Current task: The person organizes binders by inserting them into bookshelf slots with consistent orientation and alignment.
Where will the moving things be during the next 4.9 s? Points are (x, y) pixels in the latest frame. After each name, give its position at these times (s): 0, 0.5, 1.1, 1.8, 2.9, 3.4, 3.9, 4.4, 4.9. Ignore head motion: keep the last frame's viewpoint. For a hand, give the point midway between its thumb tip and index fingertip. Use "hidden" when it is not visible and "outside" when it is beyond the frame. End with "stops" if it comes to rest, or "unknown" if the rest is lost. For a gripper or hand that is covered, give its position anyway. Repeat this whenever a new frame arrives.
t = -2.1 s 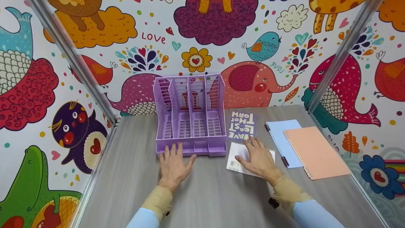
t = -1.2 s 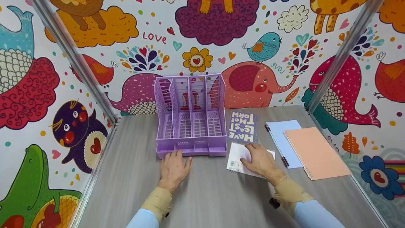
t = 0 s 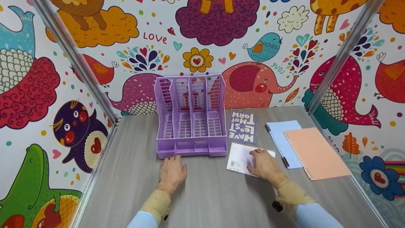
left hand: (182, 165) (181, 167) (180, 169) (181, 171) (182, 173) (181, 175) (182, 175) (182, 175) (177, 163)
right hand: (249, 163) (252, 170) (258, 175) (258, 177) (259, 175) (259, 172) (259, 171) (259, 167) (258, 168)

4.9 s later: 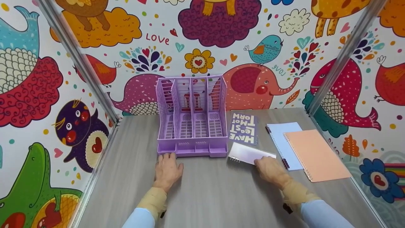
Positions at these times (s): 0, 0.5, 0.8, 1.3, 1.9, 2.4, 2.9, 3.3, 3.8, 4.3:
small white spiral notebook: (251, 155) (251, 155) (251, 156) (252, 155) (246, 152) (247, 148) (247, 146) (246, 139) (243, 131) (238, 121)
left hand: (178, 163) (167, 145) (161, 142) stops
right hand: (258, 169) (258, 170) (257, 171) (257, 170) (258, 165) (264, 158) (265, 154) (263, 150) (258, 142) (254, 136)

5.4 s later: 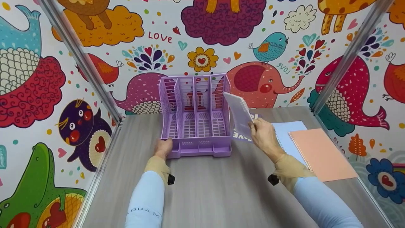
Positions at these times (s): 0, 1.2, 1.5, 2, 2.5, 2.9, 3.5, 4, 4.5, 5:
small white spiral notebook: (239, 114) (230, 106) (231, 105) (231, 103) (229, 105) (229, 106) (230, 104) (226, 104) stops
right hand: (249, 128) (236, 120) (236, 118) (233, 112) (231, 113) (232, 114) (230, 120) (227, 121) stops

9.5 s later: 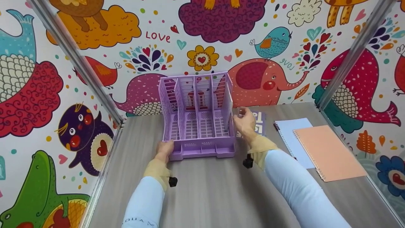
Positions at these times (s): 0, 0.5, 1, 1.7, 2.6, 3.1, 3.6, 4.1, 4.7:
left hand: (171, 147) (167, 143) (179, 130) (209, 124) (237, 130) (247, 135) (251, 140) (250, 142) (251, 143)
right hand: (237, 115) (240, 114) (244, 114) (251, 114) (261, 118) (263, 123) (265, 128) (263, 133) (257, 136)

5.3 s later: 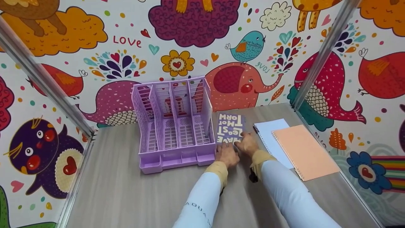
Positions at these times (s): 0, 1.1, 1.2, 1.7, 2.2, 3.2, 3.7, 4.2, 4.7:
purple notebook with white lettering: (230, 129) (232, 133) (233, 134) (233, 136) (235, 136) (236, 131) (237, 130) (239, 130) (235, 128)
left hand: (234, 152) (236, 159) (236, 160) (235, 164) (236, 161) (234, 148) (232, 144) (234, 143) (230, 139)
right hand: (239, 142) (243, 149) (242, 149) (246, 141) (240, 137) (240, 134) (241, 133) (243, 132) (238, 130)

